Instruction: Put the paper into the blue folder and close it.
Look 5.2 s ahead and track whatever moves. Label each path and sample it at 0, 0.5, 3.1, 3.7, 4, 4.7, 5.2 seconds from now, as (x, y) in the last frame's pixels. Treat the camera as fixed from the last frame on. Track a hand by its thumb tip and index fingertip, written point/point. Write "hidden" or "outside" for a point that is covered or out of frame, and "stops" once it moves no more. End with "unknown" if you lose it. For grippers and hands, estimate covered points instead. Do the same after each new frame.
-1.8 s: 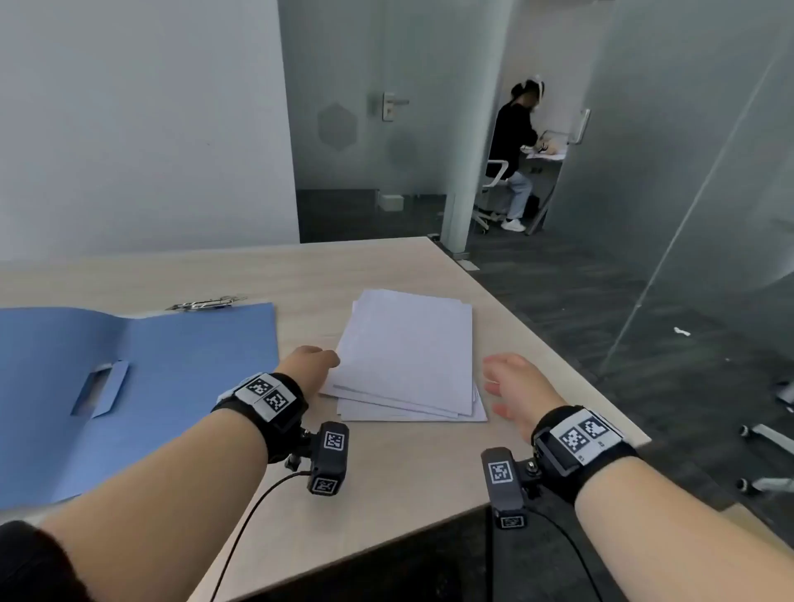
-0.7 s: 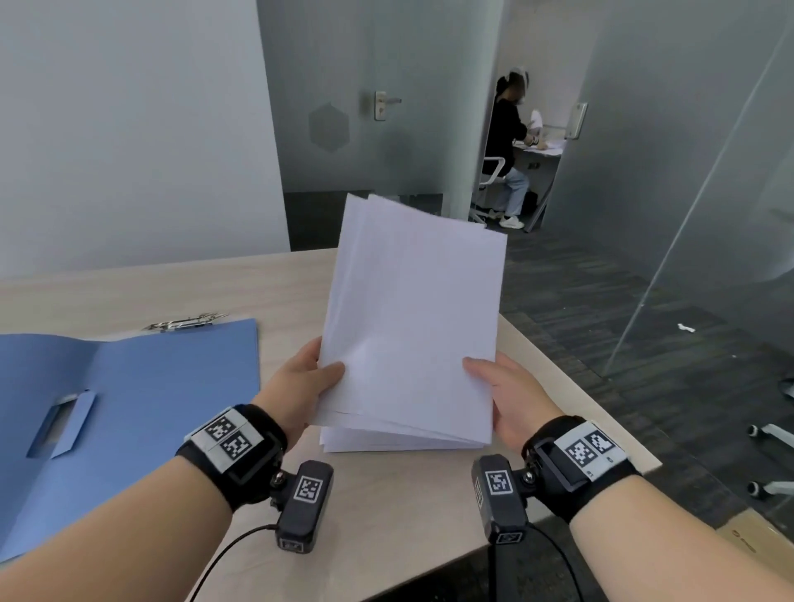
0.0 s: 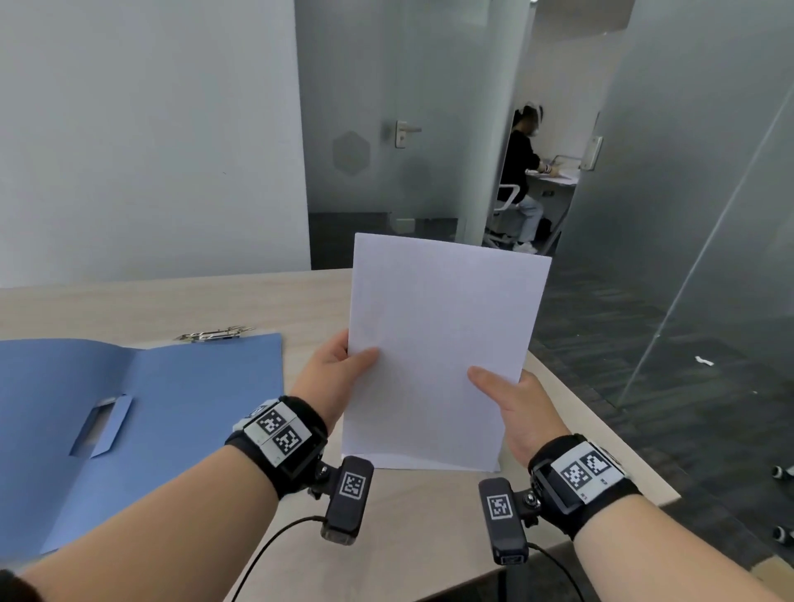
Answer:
stack of white paper: (437, 354) (411, 354) (207, 483) hidden hidden hidden hidden
blue folder: (114, 422) (114, 422) (212, 409) (186, 392) (207, 381) (348, 398) (373, 394)
left hand: (373, 351)/(383, 333) (341, 359)/(355, 360) (106, 470)/(112, 448) (52, 475)/(54, 429) (83, 463)/(90, 427) (230, 387)/(232, 413) (296, 389)/(302, 387)
right hand: (471, 369)/(464, 362) (448, 386)/(438, 375) (236, 419)/(224, 413) (259, 391)/(253, 404) (264, 425)/(254, 411) (436, 437)/(416, 417) (451, 437)/(435, 417)

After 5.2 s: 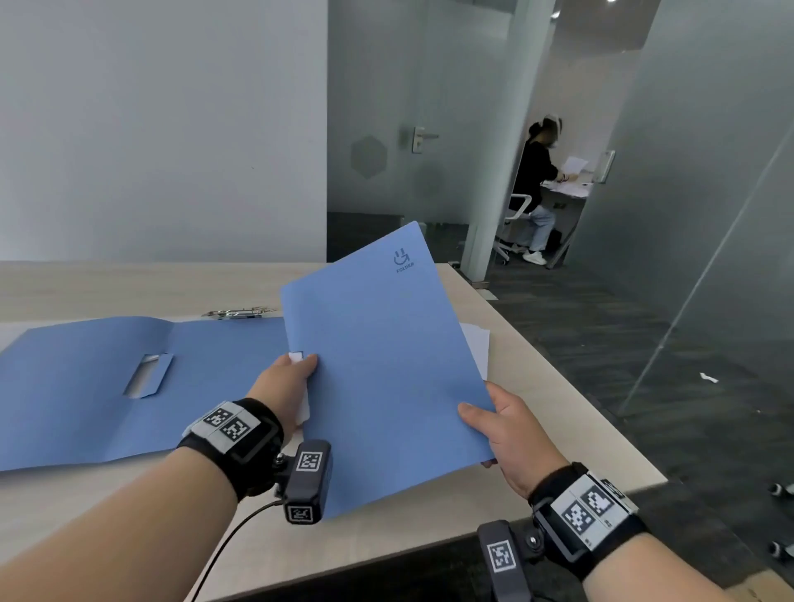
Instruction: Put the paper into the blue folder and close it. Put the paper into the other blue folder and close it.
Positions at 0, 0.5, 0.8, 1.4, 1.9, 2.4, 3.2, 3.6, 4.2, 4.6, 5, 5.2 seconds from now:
blue folder: (387, 370) (363, 335) (360, 294) (342, 295) stops
stack of white paper: (478, 348) (478, 348) (478, 348) (478, 348) (478, 348) (478, 348) (454, 353) (453, 340) (451, 361) (427, 333) (417, 339) (343, 329)
left hand: (320, 358)/(324, 357) (303, 327)/(313, 328) (300, 347)/(307, 351) (307, 351)/(313, 355) (353, 371)/(360, 372) (395, 396)/(388, 361) (401, 393)/(399, 388) (403, 372)/(392, 384) (370, 345)/(360, 330) (362, 318)/(369, 311) (352, 339)/(364, 337) (287, 333)/(300, 331)
right hand: (460, 403)/(445, 386) (444, 363)/(435, 352) (421, 318)/(415, 306) (411, 309)/(407, 309) (504, 379)/(502, 373) (509, 385)/(504, 380) (510, 383)/(505, 380) (522, 357)/(499, 388) (493, 379)/(480, 367) (465, 347)/(456, 338) (455, 362)/(447, 352) (415, 370)/(402, 371)

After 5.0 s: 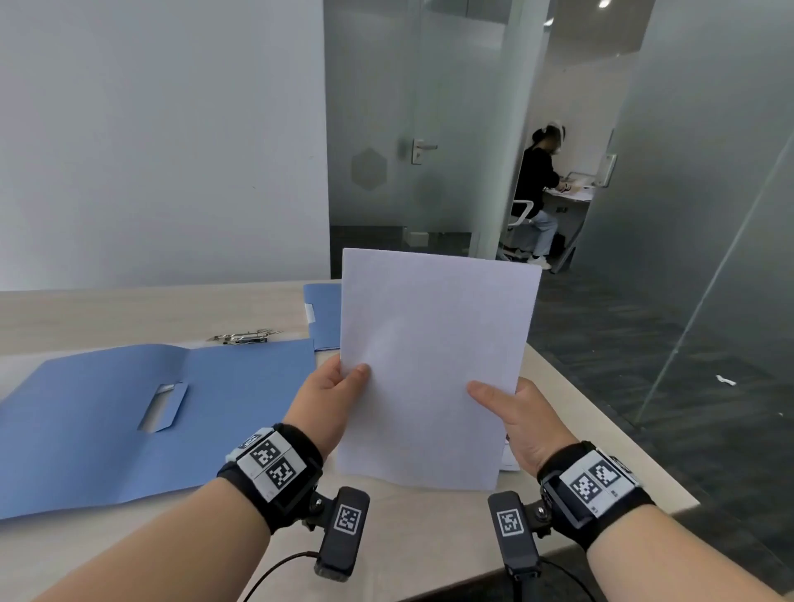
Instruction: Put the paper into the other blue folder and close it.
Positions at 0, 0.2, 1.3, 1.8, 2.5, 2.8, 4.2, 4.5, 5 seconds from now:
stack of white paper: (431, 367) (362, 359) (243, 389) (243, 392) (270, 432) (284, 451) hidden hidden hidden
blue folder: (159, 416) (159, 416) (159, 416) (153, 413) (255, 389) (250, 400) (378, 381) (400, 387) (393, 384)
left hand: (362, 365)/(374, 362) (295, 361)/(308, 358) outside (6, 492)/(7, 475) (128, 438)/(132, 441) (146, 460)/(160, 431) (291, 386)/(271, 402) (320, 388)/(294, 402) (340, 386)/(333, 371)
right hand: (470, 386)/(460, 376) (428, 395)/(414, 397) (282, 409)/(274, 414) (280, 411)/(267, 411) unknown

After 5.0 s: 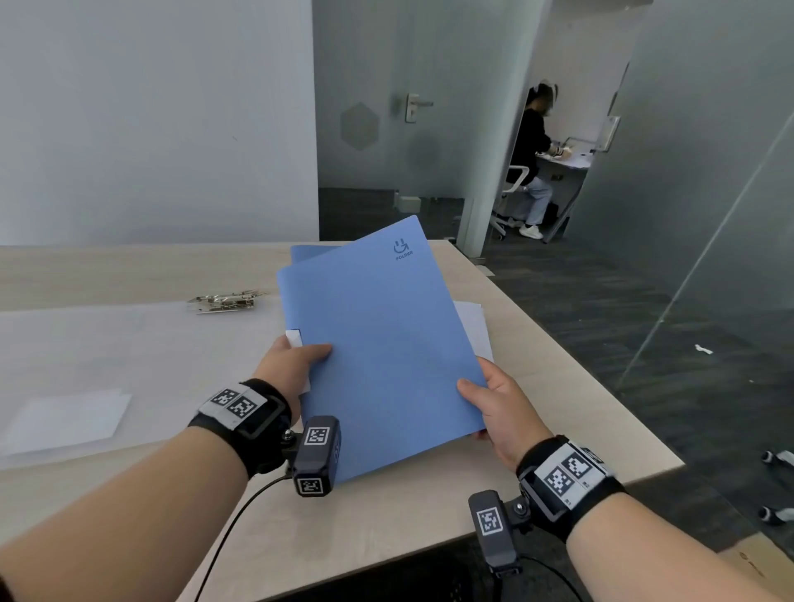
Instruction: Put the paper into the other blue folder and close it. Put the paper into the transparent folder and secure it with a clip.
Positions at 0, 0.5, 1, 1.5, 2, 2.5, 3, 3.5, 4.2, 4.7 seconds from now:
blue folder: (385, 348) (351, 326) (362, 263) (335, 271) (341, 277) stops
stack of white paper: (474, 329) (474, 329) (474, 329) (474, 329) (474, 329) (474, 329) (452, 348) (467, 354) (496, 351) (477, 293)
left hand: (330, 348)/(323, 333) (298, 329)/(293, 317) (287, 328)/(294, 329) (291, 334)/(299, 332) (309, 337)/(319, 339) (406, 390)/(387, 374) (406, 398)/(398, 360) (400, 405)/(410, 364) (417, 399)/(406, 366) (395, 294)/(401, 285)
right hand: (460, 382)/(444, 362) (428, 353)/(422, 345) (391, 298)/(387, 287) (361, 283)/(358, 286) (463, 321)/(458, 322) (526, 382)/(515, 373) (526, 376)/(517, 373) (512, 369)/(511, 378) (542, 384)/(536, 382) (526, 359)/(515, 348)

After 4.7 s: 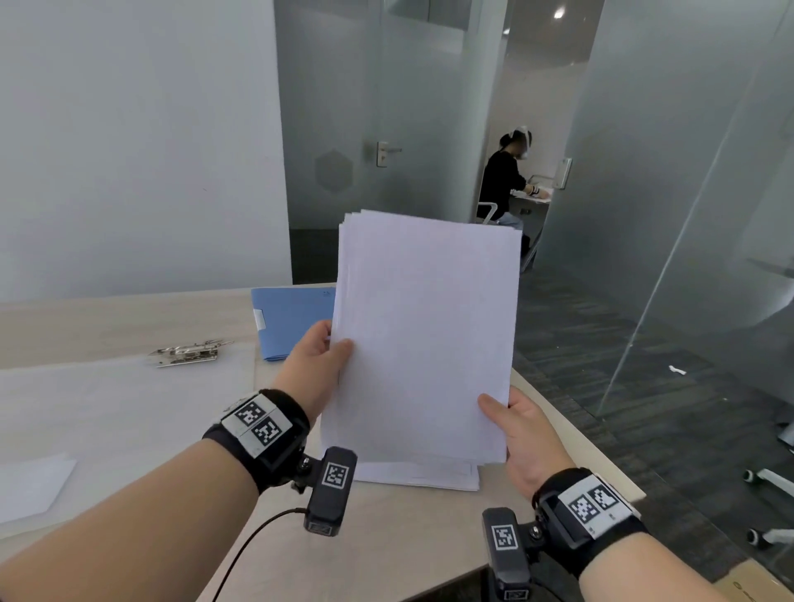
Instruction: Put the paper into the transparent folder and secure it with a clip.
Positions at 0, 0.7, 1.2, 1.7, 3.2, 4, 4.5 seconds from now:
stack of white paper: (424, 338) (420, 368) (334, 366) (232, 365) (36, 514) (43, 514) (43, 512)
transparent folder with metal clips: (99, 428) (99, 428) (99, 428) (91, 491) (110, 483) stops
left hand: (348, 341)/(354, 332) (344, 388)/(358, 378) (140, 442)/(130, 434) (28, 561)/(95, 516) outside outside outside
right hand: (481, 399)/(471, 387) (446, 421)/(441, 408) (362, 410)/(352, 407) (252, 418)/(238, 410) (87, 498)/(71, 491) (84, 495)/(69, 480) (84, 495)/(69, 480)

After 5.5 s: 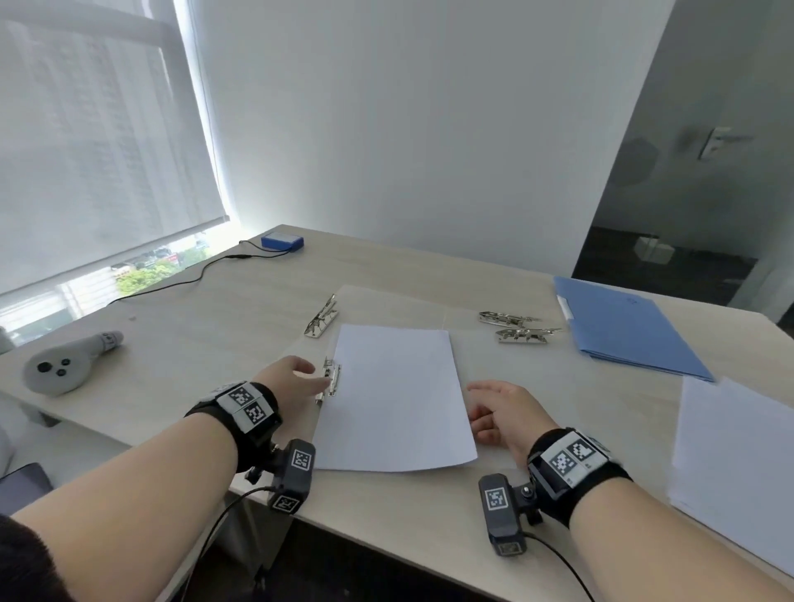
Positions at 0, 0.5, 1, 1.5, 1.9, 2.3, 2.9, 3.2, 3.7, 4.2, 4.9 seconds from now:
transparent folder with metal clips: (465, 403) (488, 415) (525, 399) stops
stack of white paper: (738, 465) (738, 465) (738, 465) (767, 518) (792, 522) outside outside outside outside (628, 386) (505, 475)
left hand: (328, 381)/(314, 372) (565, 417)/(572, 422) (761, 523)/(715, 472) outside/(759, 497) outside/(753, 465) outside/(767, 369) outside outside (758, 419)/(731, 433) (523, 435)/(520, 432) (461, 418)/(460, 419)
right hand: (470, 394)/(464, 388) (648, 458)/(630, 455) outside outside outside outside outside outside outside (733, 433)/(719, 432) (605, 442)/(597, 449)

